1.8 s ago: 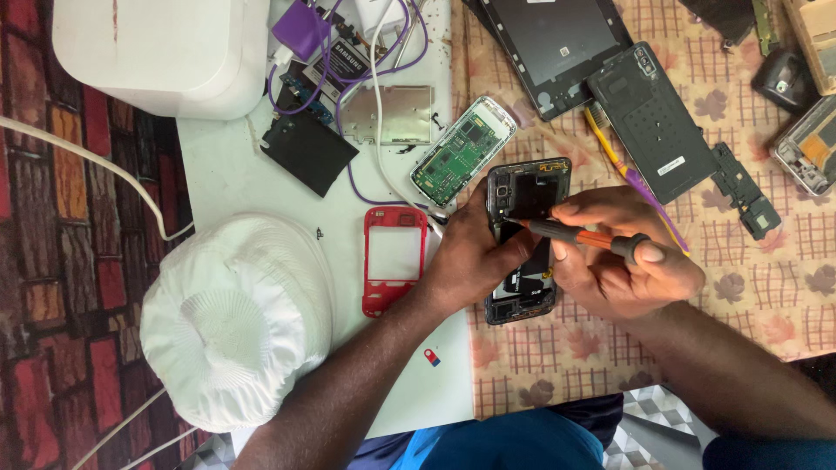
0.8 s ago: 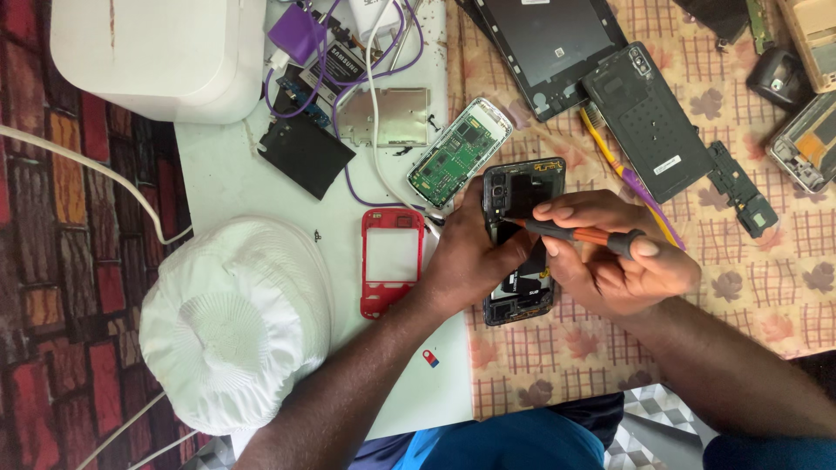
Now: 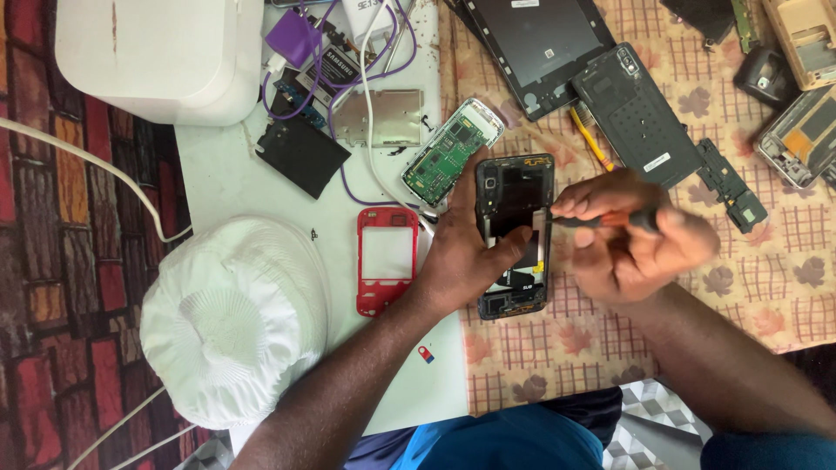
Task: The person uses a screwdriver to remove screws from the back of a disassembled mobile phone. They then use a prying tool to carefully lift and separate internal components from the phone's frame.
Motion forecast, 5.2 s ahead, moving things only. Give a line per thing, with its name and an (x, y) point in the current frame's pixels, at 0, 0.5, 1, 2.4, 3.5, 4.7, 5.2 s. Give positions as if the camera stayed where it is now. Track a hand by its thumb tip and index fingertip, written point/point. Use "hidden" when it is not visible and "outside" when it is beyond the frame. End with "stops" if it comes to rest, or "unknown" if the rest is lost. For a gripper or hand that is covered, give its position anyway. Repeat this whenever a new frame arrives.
opened black smartphone: (513, 238) (526, 237) (528, 247) (533, 260) (533, 255) (528, 249) (527, 245)
orange and black screwdriver: (601, 221) (554, 215) (542, 211) (531, 235) (617, 206) (648, 162) (654, 139)
left hand: (524, 234)/(475, 148) (513, 250)/(486, 147) (517, 260)/(502, 155) (520, 273)/(521, 173) (522, 258)/(509, 161) (519, 254)/(507, 159) (516, 254)/(508, 158)
right hand: (587, 225)/(679, 212) (520, 217)/(529, 200) (527, 223)/(546, 210) (547, 231)/(563, 217) (596, 222)/(599, 217) (636, 175)/(660, 174) (637, 136)/(657, 143)

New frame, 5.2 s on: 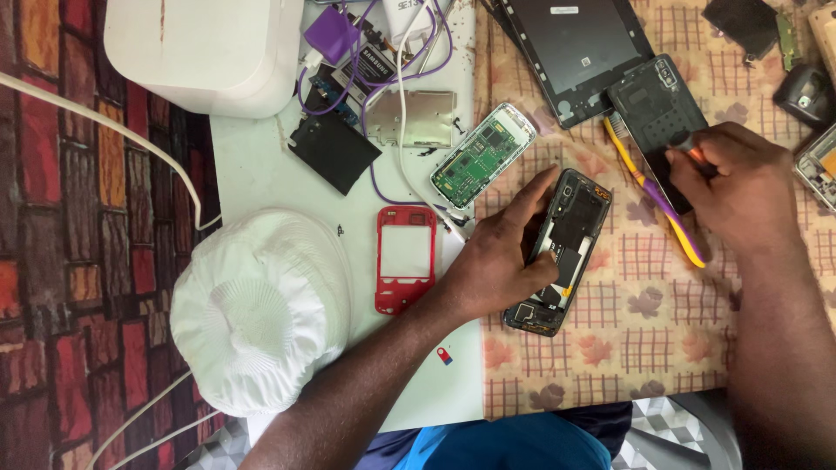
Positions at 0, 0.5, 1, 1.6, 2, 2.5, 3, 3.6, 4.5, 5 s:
opened black smartphone: (559, 252) (559, 253) (555, 235) (545, 243) (534, 238) (530, 231) stops
orange and black screwdriver: (694, 154) (752, 138) (759, 149) (628, 157) (656, 129) (659, 167) (684, 174) (662, 191) (644, 206) (645, 207)
left hand: (547, 260)/(547, 164) (547, 259)/(548, 164) (539, 241)/(545, 169) (534, 248)/(547, 175) (537, 226)/(545, 170) (537, 219)/(527, 174) (539, 216)/(528, 176) (547, 209)/(536, 180) (547, 203)/(530, 173) (547, 203)/(529, 170)
right hand: (676, 150)/(697, 159) (723, 141)/(734, 164) (712, 155)/(712, 166) (601, 188)/(597, 176) (631, 139)/(614, 147) (644, 162)/(649, 127) (657, 177)/(756, 109) (626, 209)/(723, 148) (607, 216)/(671, 176) (617, 224)/(652, 189)

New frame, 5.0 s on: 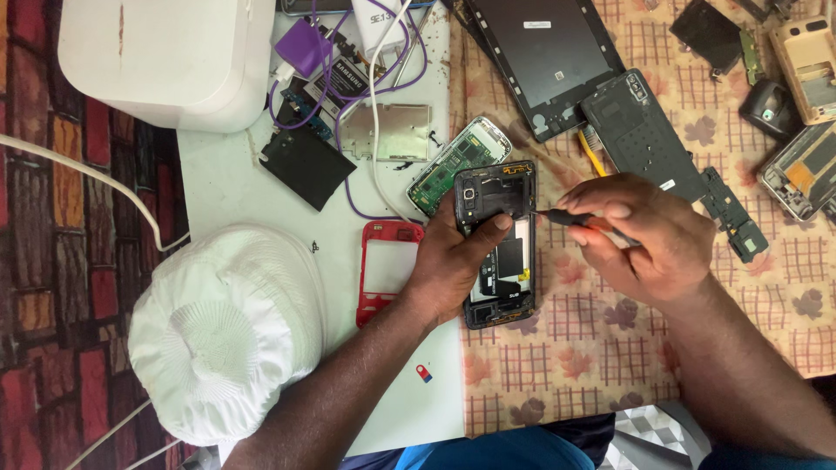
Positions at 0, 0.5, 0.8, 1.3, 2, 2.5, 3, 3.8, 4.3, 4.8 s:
right hand: (571, 239)/(598, 206) (577, 233)/(605, 211) (569, 234)/(602, 203) (578, 230)/(618, 204) (577, 251)/(618, 217) (580, 239)/(614, 210) (572, 249)/(611, 218) (574, 235)/(615, 205) (573, 244)/(615, 212) (566, 252)/(610, 212)

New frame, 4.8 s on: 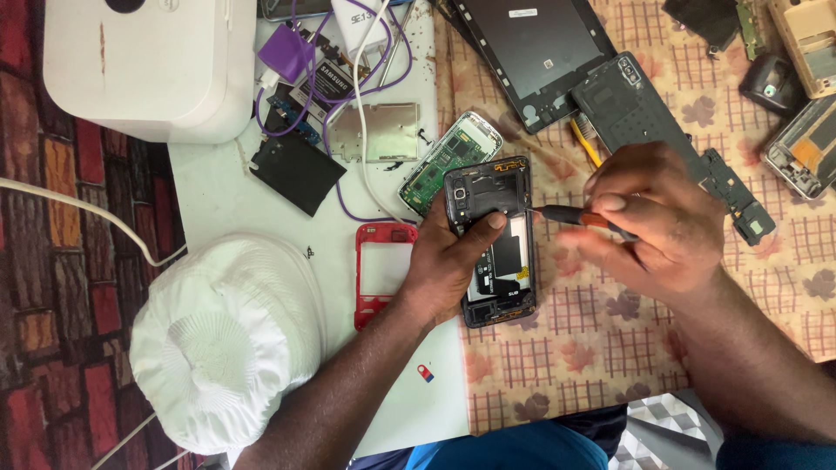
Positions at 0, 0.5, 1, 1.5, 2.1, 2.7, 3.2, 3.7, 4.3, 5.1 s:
right hand: (553, 245)/(591, 203) (565, 234)/(597, 208) (555, 255)/(597, 212) (562, 232)/(594, 205) (561, 249)/(600, 212) (567, 234)/(596, 211) (566, 239)/(601, 216) (557, 225)/(588, 200) (552, 244)/(591, 208) (564, 227)/(593, 203)

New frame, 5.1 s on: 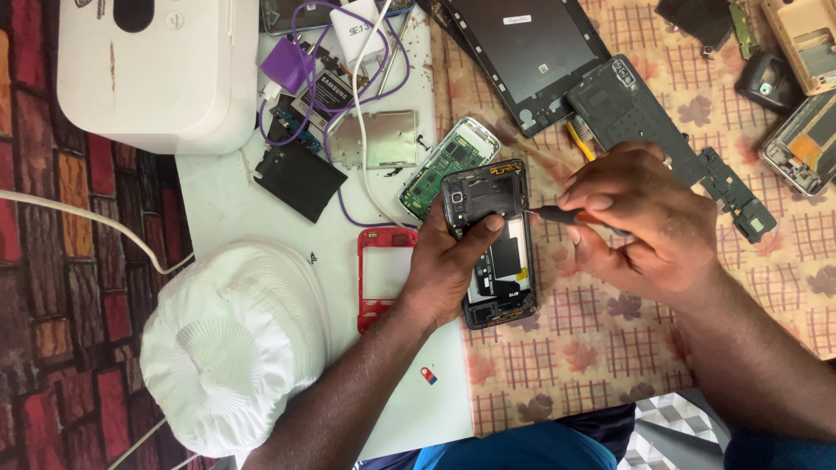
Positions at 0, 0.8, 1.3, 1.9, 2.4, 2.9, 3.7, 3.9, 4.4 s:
right hand: (561, 229)/(587, 204) (556, 245)/(595, 209) (549, 236)/(586, 203) (550, 239)/(588, 194) (568, 231)/(584, 184) (558, 234)/(596, 193) (556, 236)/(581, 199) (558, 230)/(587, 191) (555, 246)/(596, 198)

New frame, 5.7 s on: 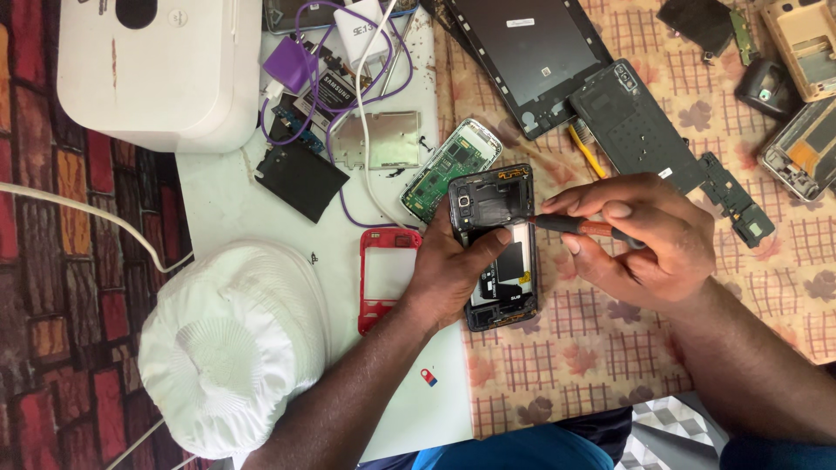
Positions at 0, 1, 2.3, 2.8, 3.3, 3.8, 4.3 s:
orange and black screwdriver: (585, 227) (578, 232) (572, 234) (573, 219) (571, 233) (573, 222) (568, 235)
right hand: (566, 237)/(602, 204) (558, 238)/(580, 220) (551, 239)/(563, 222) (561, 233)/(578, 191) (553, 243)/(565, 215) (556, 238)/(577, 206) (557, 244)/(560, 230)

